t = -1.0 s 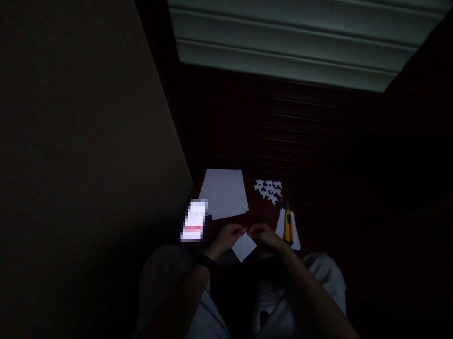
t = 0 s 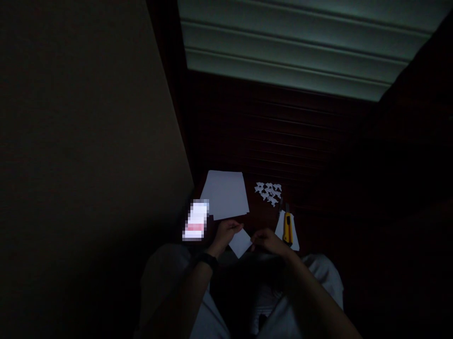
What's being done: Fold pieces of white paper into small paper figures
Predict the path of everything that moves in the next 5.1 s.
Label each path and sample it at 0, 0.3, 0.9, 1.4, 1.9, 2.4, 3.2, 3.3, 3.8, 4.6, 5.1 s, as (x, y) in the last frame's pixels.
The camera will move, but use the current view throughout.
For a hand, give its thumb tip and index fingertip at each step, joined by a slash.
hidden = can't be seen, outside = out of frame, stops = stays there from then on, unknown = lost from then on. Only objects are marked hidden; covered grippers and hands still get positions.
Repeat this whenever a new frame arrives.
small folded white paper: (240, 243) (241, 239) (244, 238) (253, 243) (251, 236) (255, 229) (253, 233) (253, 233) (248, 231) (247, 223) (246, 222)
right hand: (255, 240)/(253, 247) (261, 234)/(259, 238) (251, 227)/(252, 233) (253, 230)/(253, 233) (256, 228)/(254, 232) (261, 223)/(262, 229) (259, 225)/(259, 231) (259, 224)/(260, 230) (255, 228)/(255, 232) (250, 236)/(255, 217) (252, 232)/(254, 220)

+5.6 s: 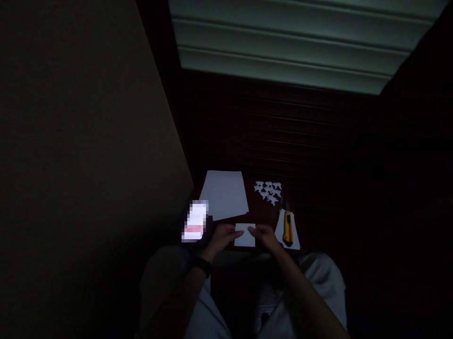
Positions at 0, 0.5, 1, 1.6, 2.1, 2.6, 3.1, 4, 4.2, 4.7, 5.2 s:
small folded white paper: (245, 235) (248, 239) (250, 233) (249, 233) (247, 236) (247, 237) (248, 236) (248, 236) (249, 238) (245, 227) (248, 226)
left hand: (243, 231)/(240, 235) (240, 228)/(242, 232) (244, 232)/(244, 233) (244, 231)/(242, 235) (242, 228)/(241, 233) (241, 227)/(242, 231) (240, 225)/(243, 230) (239, 224)/(241, 230) (240, 226)/(241, 230) (234, 222)/(237, 224) (242, 232)/(242, 233)

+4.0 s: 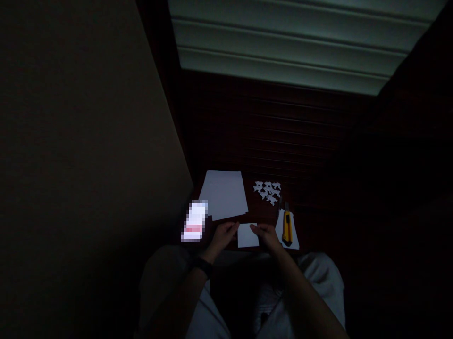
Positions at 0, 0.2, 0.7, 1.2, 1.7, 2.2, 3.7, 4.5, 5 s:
small folded white paper: (248, 235) (248, 237) (244, 227) (248, 225) (245, 227) (244, 226) (248, 229) (243, 239) (244, 237)
left hand: (239, 224)/(240, 230) (239, 226)/(240, 230) (233, 222)/(236, 224) (242, 232)/(242, 233) (244, 237)/(245, 237) (243, 235)/(242, 236) (244, 238)/(241, 241) (242, 234)/(241, 233) (237, 227)/(240, 229)
right hand: (255, 227)/(253, 233) (254, 228)/(253, 234) (251, 232)/(249, 229) (254, 227)/(257, 232) (249, 235)/(250, 241) (251, 230)/(252, 239) (257, 224)/(259, 233) (251, 230)/(252, 235) (257, 223)/(257, 231)

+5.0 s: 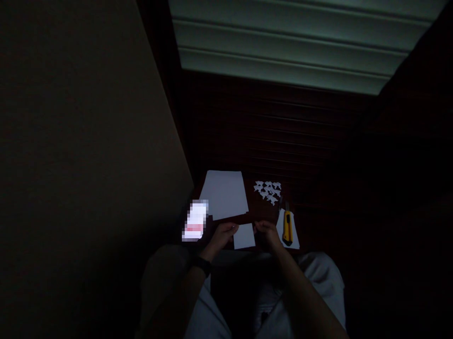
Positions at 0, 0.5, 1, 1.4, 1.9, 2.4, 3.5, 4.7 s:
small folded white paper: (244, 236) (241, 223) (243, 224) (243, 225) (243, 233) (243, 231) (242, 228) (242, 221)
left hand: (238, 226)/(241, 229) (231, 221)/(237, 217) (235, 222)/(241, 218) (236, 224)/(241, 219) (238, 229)/(240, 219) (240, 230)/(241, 227) (237, 225)/(238, 228) (237, 224)/(237, 225)
right hand: (258, 223)/(258, 231) (257, 222)/(252, 233) (257, 224)/(252, 230) (255, 228)/(252, 227) (253, 229)/(251, 229) (254, 228)/(254, 230) (251, 243)/(245, 232) (255, 227)/(251, 238)

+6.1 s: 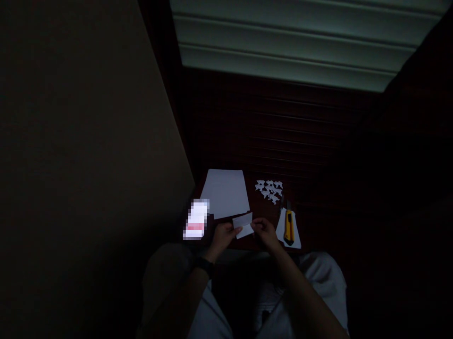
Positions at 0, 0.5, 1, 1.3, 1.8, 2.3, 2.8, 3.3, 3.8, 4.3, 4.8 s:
small folded white paper: (243, 225) (244, 228) (243, 228) (241, 237) (241, 236) (242, 243) (244, 232) (247, 236) stops
left hand: (241, 230)/(239, 233) (242, 231)/(240, 233) (241, 228)/(241, 218) (235, 229)/(241, 219) (242, 229)/(243, 220) (245, 230)/(245, 229) (241, 223)/(240, 225) (242, 227)/(241, 229) (241, 226)/(242, 228) (241, 228)/(242, 225) (241, 230)/(242, 222)
right hand: (254, 225)/(255, 222) (253, 228)/(253, 224) (253, 226)/(251, 223) (251, 231)/(249, 225) (248, 223)/(241, 220) (248, 225)/(243, 218) (253, 224)/(252, 218) (254, 225)/(251, 217) (253, 226)/(250, 221) stops

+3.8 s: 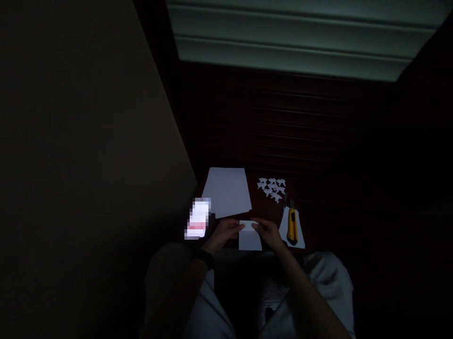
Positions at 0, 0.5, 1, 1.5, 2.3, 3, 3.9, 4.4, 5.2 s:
right hand: (256, 225)/(252, 220) (255, 226)/(252, 221) (256, 227)/(252, 222) (256, 226)/(254, 218) (255, 228)/(253, 223) (255, 230)/(252, 224) (253, 234)/(252, 222) (251, 231)/(250, 220) (250, 231)/(250, 222)

